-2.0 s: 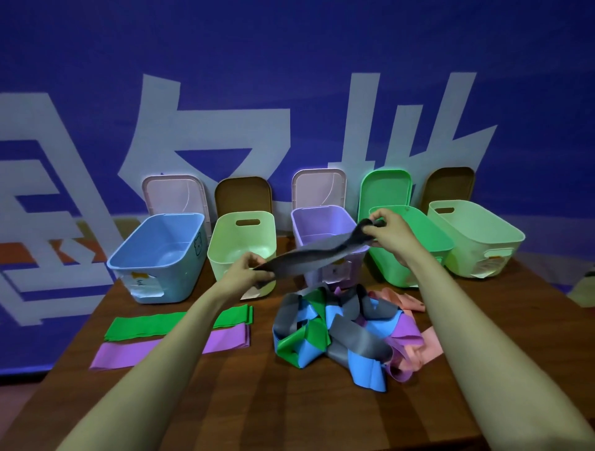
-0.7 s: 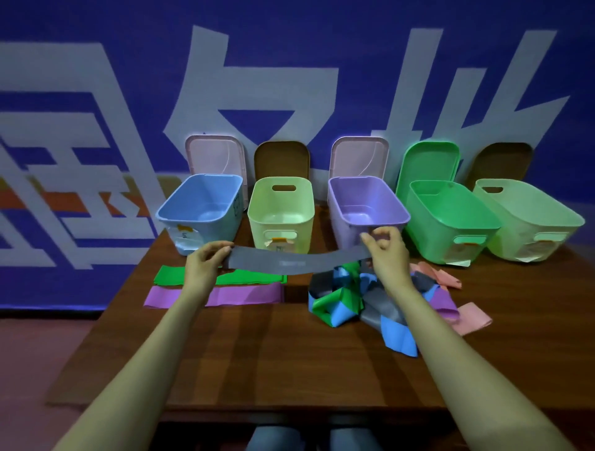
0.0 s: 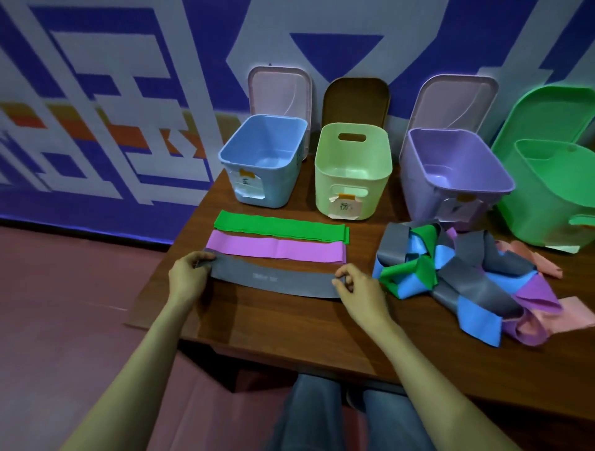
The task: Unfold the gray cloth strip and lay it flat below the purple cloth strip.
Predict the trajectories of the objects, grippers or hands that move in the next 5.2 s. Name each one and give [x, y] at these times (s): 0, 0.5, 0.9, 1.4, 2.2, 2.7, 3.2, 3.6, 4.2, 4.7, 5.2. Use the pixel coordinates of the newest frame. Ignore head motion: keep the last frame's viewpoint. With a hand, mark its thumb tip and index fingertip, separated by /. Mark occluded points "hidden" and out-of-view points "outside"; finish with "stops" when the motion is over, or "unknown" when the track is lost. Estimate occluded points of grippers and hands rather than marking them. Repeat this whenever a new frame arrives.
gray cloth strip: [274, 280] [271, 276] [279, 278] [295, 272] stops
gray cloth strip: [476, 286] [476, 286] [476, 286] [476, 286] [505, 251] [518, 209] [477, 195] [449, 209] [457, 222] [421, 226] [455, 196]
blue cloth strip: [509, 281] [509, 281] [509, 281] [509, 281] [509, 281] [509, 281] [462, 209] [448, 234] [466, 248] [530, 209] [544, 275]
purple cloth strip: [536, 299] [536, 299] [536, 299] [536, 299] [536, 299] [536, 299] [496, 237] [493, 248] [503, 222] [550, 206] [477, 278]
left hand: [206, 269]/[215, 260] [207, 269]/[207, 266] [238, 269]/[231, 257] [426, 284]/[425, 257] [453, 275]/[438, 245] [496, 216]/[487, 223] [457, 162]/[460, 166] [430, 169]/[432, 176] [468, 200]/[465, 220] [433, 212]/[420, 194] [491, 159]/[488, 163]
right hand: [334, 279]/[337, 277] [334, 285]/[334, 284] [340, 277]/[341, 271] [469, 297]/[483, 273] [523, 256]/[517, 243] [541, 160]/[539, 164] [512, 202]/[507, 193] [497, 227]/[488, 224] [497, 182]/[494, 179] [584, 168]/[573, 169] [502, 208]/[504, 177]

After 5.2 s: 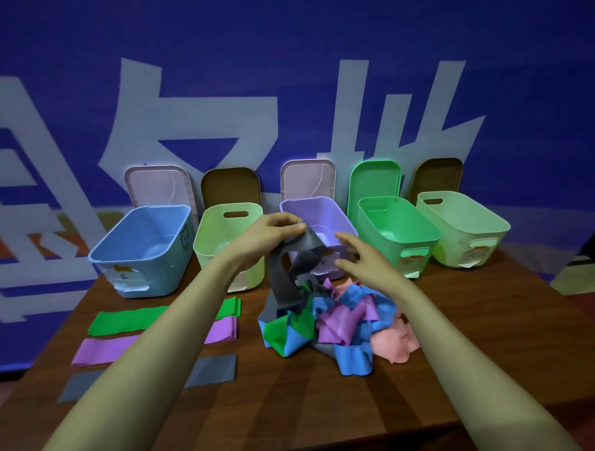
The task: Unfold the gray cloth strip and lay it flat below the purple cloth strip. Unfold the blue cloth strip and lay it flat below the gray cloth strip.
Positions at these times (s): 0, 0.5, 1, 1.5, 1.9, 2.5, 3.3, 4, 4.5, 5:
gray cloth strip: [290, 260] [305, 269] [296, 264] [285, 250] [264, 238] [224, 265] [126, 381] [115, 386] [111, 384] [110, 390]
left hand: [307, 228]/[307, 231] [298, 207]/[306, 206] [274, 280]/[261, 280] [243, 271]/[234, 264] [220, 251]/[207, 227] [182, 268]/[173, 267] [61, 379]/[80, 366] [68, 384]/[71, 372] [66, 384]/[67, 378] [99, 390]/[98, 377]
right hand: [337, 260]/[334, 235] [314, 213]/[299, 220] [323, 203]/[321, 210] [347, 222]/[332, 212] [335, 224]/[332, 213] [316, 243]/[311, 231] [226, 354]/[222, 351] [228, 360]/[242, 338] [229, 348]/[230, 340] [225, 351]/[225, 342]

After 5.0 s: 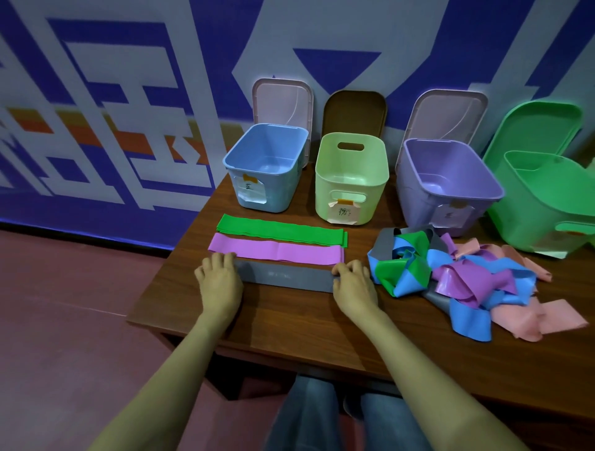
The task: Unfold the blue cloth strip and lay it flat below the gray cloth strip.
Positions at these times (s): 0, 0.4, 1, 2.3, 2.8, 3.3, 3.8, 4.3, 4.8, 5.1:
gray cloth strip: [279, 275] [344, 280] stops
blue cloth strip: [507, 274] [507, 274] [507, 274] [450, 202] [445, 238] [434, 239] [418, 228] [468, 191] [460, 220] [463, 229]
purple cloth strip: [471, 281] [471, 281] [471, 278] [492, 180] [470, 196] [485, 188] [470, 226] [457, 264] stops
left hand: [230, 275]/[228, 265] [357, 269]/[350, 268] [449, 291]/[432, 269] [471, 171]/[465, 150] [476, 164]/[475, 136] [436, 232]/[428, 215] [414, 217]/[403, 210] [430, 144]/[432, 141] [487, 157]/[499, 155] [479, 159]/[462, 161]
right hand: [336, 275]/[334, 267] [386, 262]/[383, 254] [497, 267]/[493, 262] [548, 169]/[540, 169] [503, 180]/[492, 176] [571, 148]/[555, 141] [550, 206]/[546, 203] [510, 183]/[505, 183] [475, 197]/[471, 170] [506, 160]/[508, 156]

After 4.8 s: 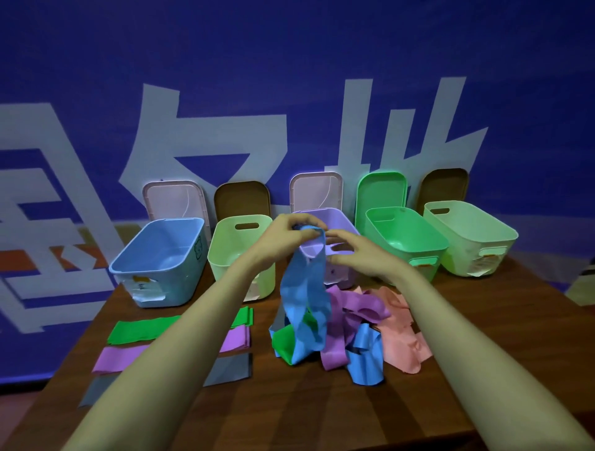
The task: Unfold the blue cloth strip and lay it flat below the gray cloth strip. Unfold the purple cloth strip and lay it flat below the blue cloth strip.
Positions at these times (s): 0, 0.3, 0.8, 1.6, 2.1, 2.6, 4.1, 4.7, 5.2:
blue cloth strip: [305, 288] [311, 295] [311, 257] [297, 276] [303, 261] [307, 247] [145, 429] [134, 430] [131, 436]
left hand: [318, 231]/[326, 229] [313, 235]/[306, 236] [267, 222]/[276, 225] [297, 240]/[304, 234] [310, 225]/[298, 211] [315, 269]/[313, 261] [89, 424]/[89, 411] [67, 435]/[77, 419] [74, 443]/[72, 447]
right hand: [326, 261]/[319, 239] [335, 230]/[333, 228] [333, 262]/[361, 261] [321, 245]/[322, 247] [310, 216]/[310, 214] [332, 161]/[333, 161] [243, 391]/[243, 395] [239, 403]/[239, 409] [240, 417]/[238, 412]

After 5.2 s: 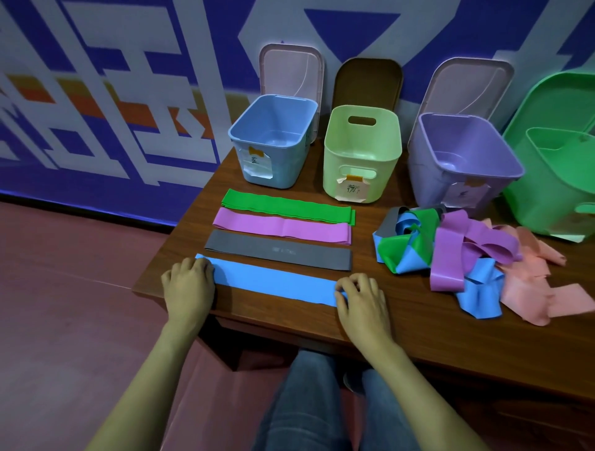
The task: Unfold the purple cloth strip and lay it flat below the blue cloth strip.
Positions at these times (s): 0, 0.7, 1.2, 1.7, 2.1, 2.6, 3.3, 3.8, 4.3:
purple cloth strip: [462, 244] [462, 244] [474, 238] [510, 187] [526, 148] [524, 111] [532, 110] [517, 100] [505, 142]
left hand: [204, 272]/[202, 275] [425, 274]/[421, 248] [423, 256]/[423, 246] [500, 186]/[477, 158] [579, 67]/[561, 69] [584, 0]/[574, 17] [511, 136]/[499, 123] [445, 186]/[451, 185] [423, 172]/[430, 175]
right hand: [338, 300]/[338, 295] [470, 279]/[480, 256] [481, 256]/[478, 258] [548, 135]/[532, 139] outside [589, 19]/[585, 19] outside outside outside

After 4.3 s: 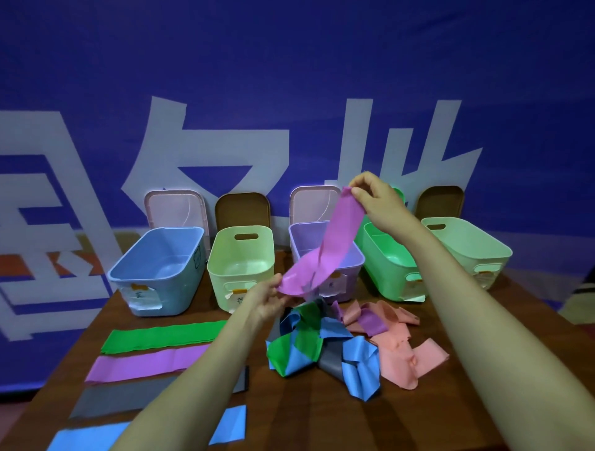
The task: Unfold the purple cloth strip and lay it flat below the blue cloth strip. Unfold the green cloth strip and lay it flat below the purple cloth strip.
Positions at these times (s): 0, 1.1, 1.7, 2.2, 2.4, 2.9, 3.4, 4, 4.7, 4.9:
purple cloth strip: [330, 249] [315, 264] [288, 289] [262, 308] [248, 320] [199, 337] [179, 359] [179, 362] [181, 360] [164, 362]
left hand: [286, 279]/[291, 281] [260, 275]/[260, 277] [224, 293]/[224, 296] [194, 301]/[183, 310] [185, 309]/[181, 322] [130, 331]/[119, 326] [99, 356]/[106, 355] [100, 364]/[106, 361] [124, 370]/[128, 363] [206, 349]/[208, 333]
right hand: [353, 186]/[348, 191] [379, 237]/[377, 237] [354, 272]/[347, 270] [324, 290]/[319, 292] [312, 297]/[305, 299] [254, 316]/[254, 316] [234, 345]/[234, 339] [240, 343]/[235, 336] [232, 350]/[227, 344] [254, 341]/[251, 333]

